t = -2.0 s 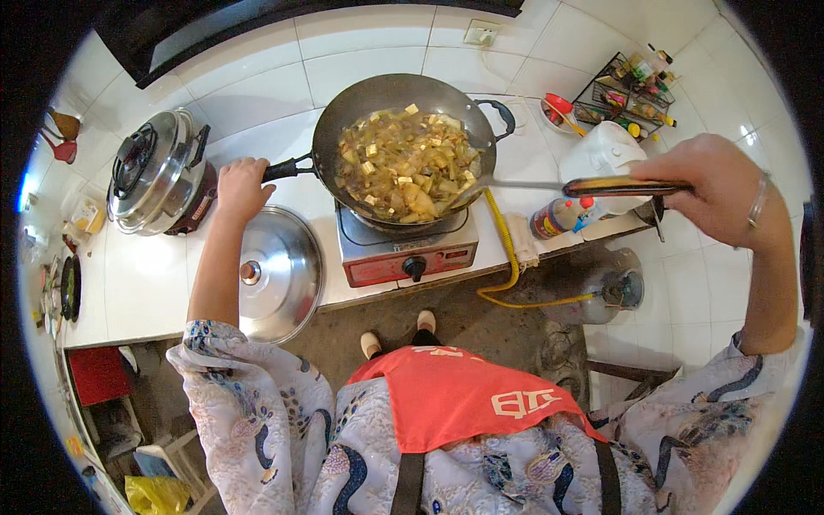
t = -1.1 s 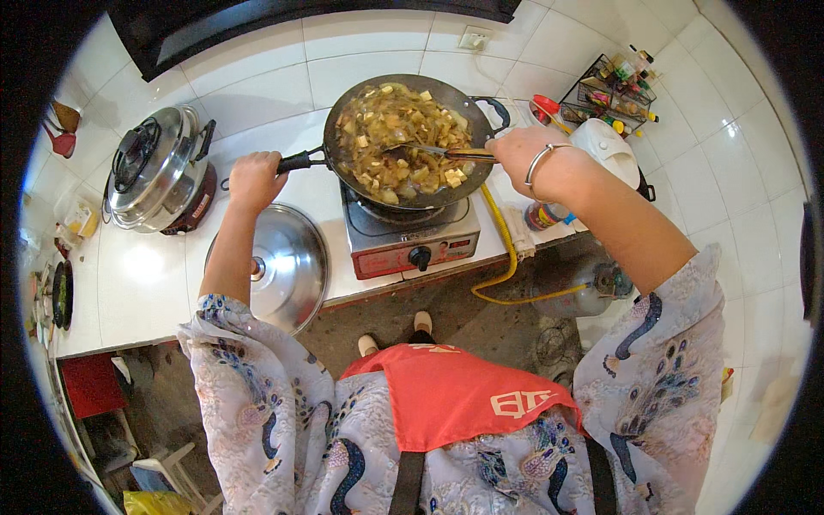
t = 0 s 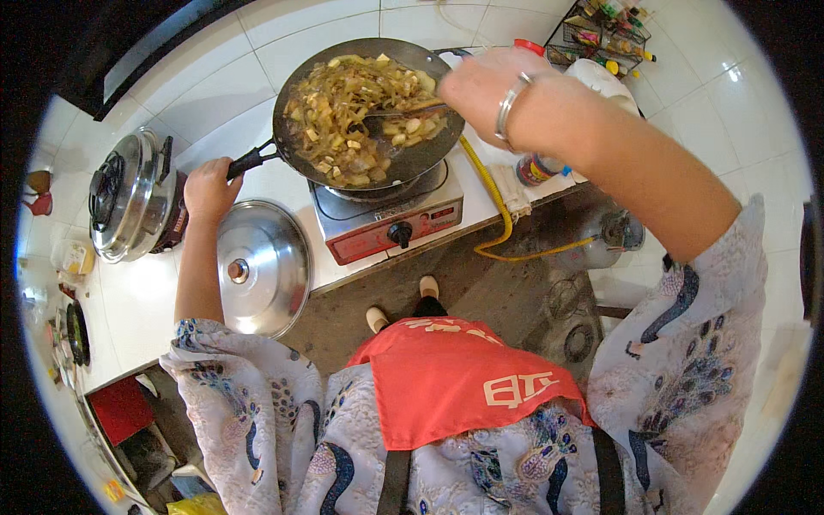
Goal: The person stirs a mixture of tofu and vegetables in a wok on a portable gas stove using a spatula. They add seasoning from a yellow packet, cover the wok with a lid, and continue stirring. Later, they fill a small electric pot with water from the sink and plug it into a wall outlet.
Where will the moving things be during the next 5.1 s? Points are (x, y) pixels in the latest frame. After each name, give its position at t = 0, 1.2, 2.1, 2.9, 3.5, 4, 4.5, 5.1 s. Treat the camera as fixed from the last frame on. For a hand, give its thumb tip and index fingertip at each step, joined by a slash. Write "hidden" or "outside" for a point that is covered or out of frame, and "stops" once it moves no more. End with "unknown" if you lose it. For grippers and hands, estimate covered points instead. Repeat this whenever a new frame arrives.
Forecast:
metal spatula with wooden handle: (418, 107) (468, 131) (459, 82) (366, 69) (345, 82) (441, 46) (530, 80) (377, 126)
left hand: (238, 174)/(229, 169) (256, 156)/(247, 152) (244, 168)/(235, 168) (234, 185)/(229, 176) (236, 171)/(232, 165) stops
right hand: (491, 105)/(474, 100) (585, 124)/(547, 117) (546, 89)/(523, 77) (458, 6)/(416, 33) (423, 50)/(407, 59) (536, 25)/(501, 38) (666, 86)/(614, 59) (477, 130)/(463, 123)

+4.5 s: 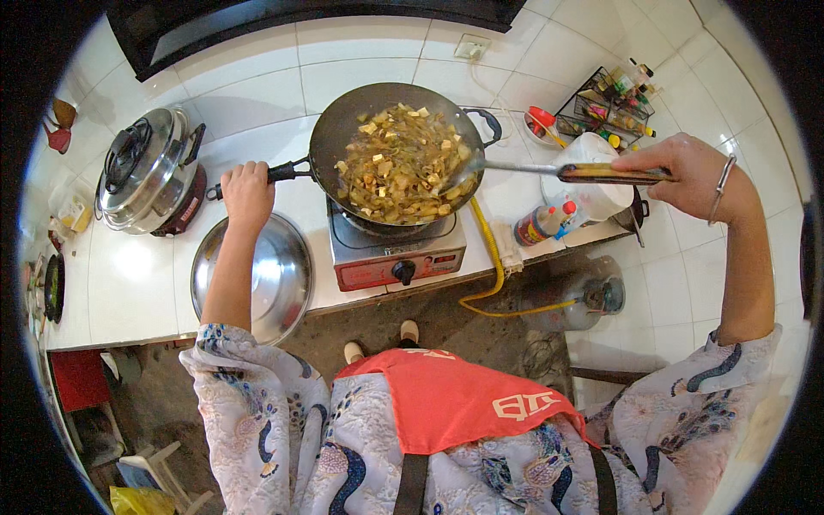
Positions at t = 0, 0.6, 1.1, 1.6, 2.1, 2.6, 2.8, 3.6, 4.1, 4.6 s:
metal spatula with wooden handle: (547, 170) (411, 182) (491, 99) (446, 84) (458, 124) (516, 169) (493, 170) (469, 179) (470, 194) (462, 199)
black wok of tofu and vegetables: (397, 154) (393, 155) (397, 151) (395, 147) (393, 148) (391, 150) (380, 154) (395, 145) stops
left hand: (264, 182)/(261, 176) (263, 184)/(260, 177) (264, 183)/(262, 175) (257, 186)/(257, 173) (252, 185)/(252, 170) (259, 183)/(256, 168) (255, 186)/(252, 173) (262, 183)/(257, 169) (266, 184)/(262, 157) (258, 192)/(257, 159)
right hand: (654, 189)/(618, 163) (495, 203)/(483, 193) (554, 113)/(546, 103) (466, 63)/(494, 59) (513, 104)/(529, 90) (601, 191)/(576, 163) (582, 182)/(557, 161) (537, 220)/(510, 193) (536, 245)/(515, 213) (535, 252)/(529, 219)

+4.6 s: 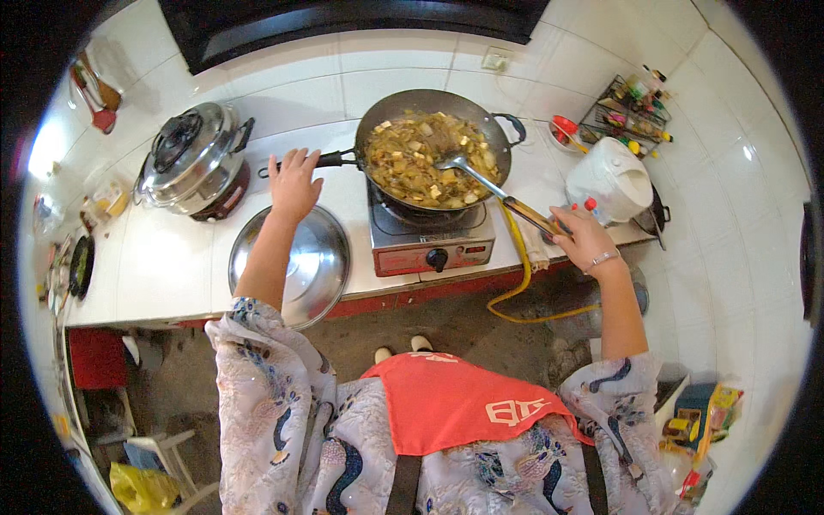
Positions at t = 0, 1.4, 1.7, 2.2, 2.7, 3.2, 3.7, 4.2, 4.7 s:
metal spatula with wooden handle: (500, 194) (526, 189) (525, 187) (525, 180) stops
round steel lid: (288, 265) (288, 265) (288, 265) (297, 247) (284, 257) (212, 290) (135, 369) (96, 381) (68, 340)
left hand: (318, 180)/(319, 151) (346, 176)/(342, 143) (308, 182)/(309, 163) (295, 241)/(285, 231) (287, 248)/(285, 246) (215, 298)/(205, 289) (141, 373)/(133, 370) (98, 385)/(93, 382) (68, 343)/(65, 339)
right hand: (561, 242)/(556, 213) (573, 228)/(572, 205) (583, 224)/(581, 204) (514, 262)/(510, 258) (383, 281)/(378, 274) (292, 280)/(290, 252) (163, 338)/(159, 319) (102, 348)/(107, 342) (75, 315)/(82, 312)

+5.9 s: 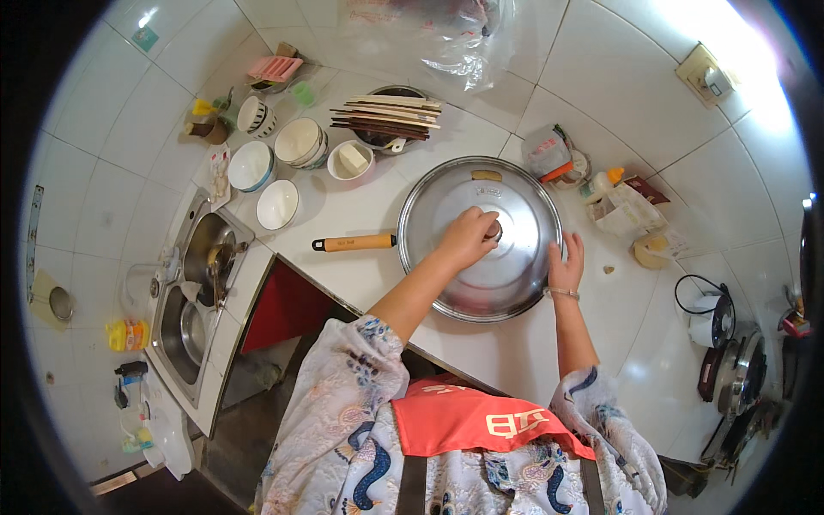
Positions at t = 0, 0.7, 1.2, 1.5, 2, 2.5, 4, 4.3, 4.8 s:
pair of dark brown chopsticks: (380, 130) (379, 127) (392, 134) (473, 274) (624, 506) outside (744, 464) (751, 449) (753, 444)
left hand: (491, 239)/(493, 217) (350, 226)/(347, 219) (324, 240)/(325, 231) (372, 248)/(392, 242) (600, 411)/(596, 409) (654, 477)/(650, 477) (733, 433)/(732, 431) (732, 432)/(731, 429) (732, 426)/(732, 424)
right hand: (548, 243)/(560, 232) (421, 132)/(421, 138) (448, 141)/(448, 145) (564, 243)/(568, 248) (656, 469)/(654, 467) outside (741, 457)/(741, 451) (749, 435)/(748, 431) (752, 431)/(750, 429)

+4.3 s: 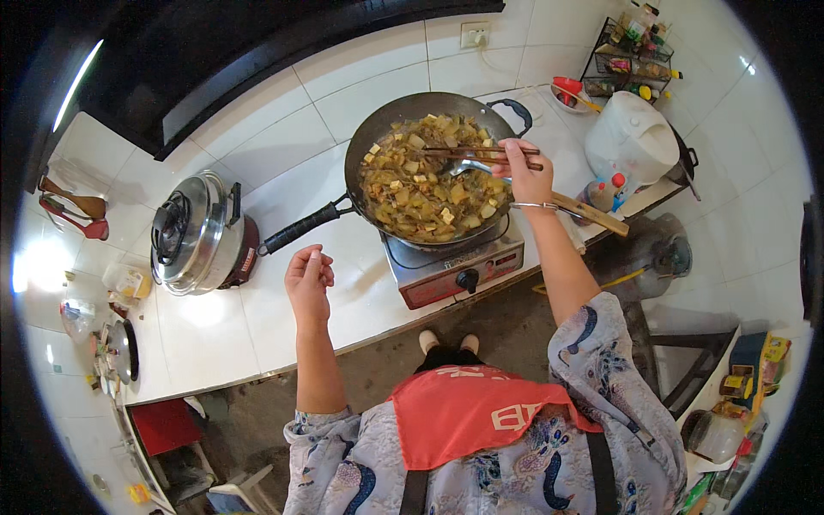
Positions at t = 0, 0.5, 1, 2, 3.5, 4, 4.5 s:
pair of dark brown chopsticks: (479, 153) (473, 147) (492, 130) (464, 138) (513, 108) (490, 147) (486, 147)
left hand: (316, 250)/(320, 246) (312, 243)/(317, 240) (315, 250)/(320, 247) (313, 289)/(318, 285) (327, 269)/(332, 265) (330, 274)/(335, 271) (320, 275)/(324, 271)
right hand: (511, 141)/(502, 143) (500, 128)/(492, 137) (548, 129)/(532, 133) (499, 118)/(489, 128) (560, 90)/(544, 100) (520, 129)/(510, 134) (523, 129)/(511, 139)

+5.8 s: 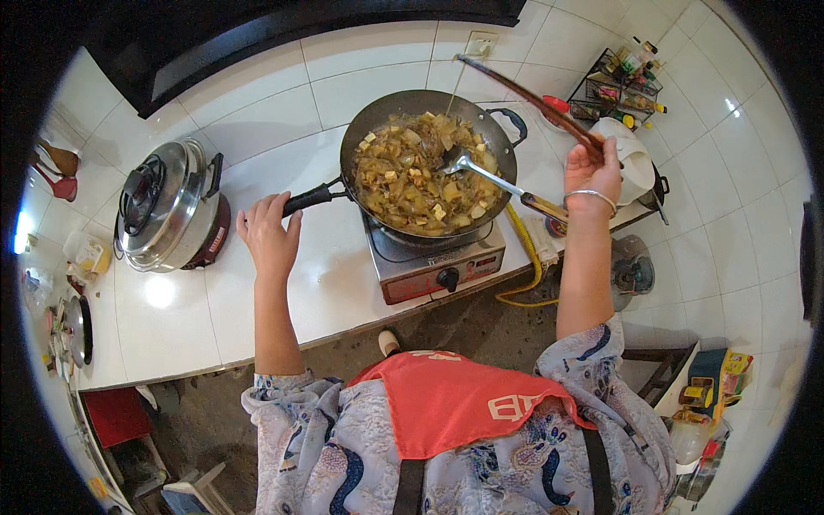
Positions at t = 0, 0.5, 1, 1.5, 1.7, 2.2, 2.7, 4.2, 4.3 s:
pair of dark brown chopsticks: (538, 103) (574, 89) (520, 182) (506, 196) (504, 197) (495, 188) (556, 242) (660, 255) (651, 264)
left hand: (296, 214)/(287, 196) (296, 214)/(287, 195) (295, 213)/(287, 196) (295, 212)/(287, 195) (295, 212)/(287, 195) (295, 213)/(285, 196) (295, 214)/(285, 196) (282, 217)/(265, 193) (282, 218)/(267, 192)
right hand: (614, 140)/(597, 136) (649, 136)/(632, 130) (570, 172)/(554, 177) (549, 181)/(535, 188) (548, 180)/(533, 187) (555, 184)/(539, 189) (600, 192)/(586, 199) (691, 304)/(685, 289) (686, 308)/(680, 294)

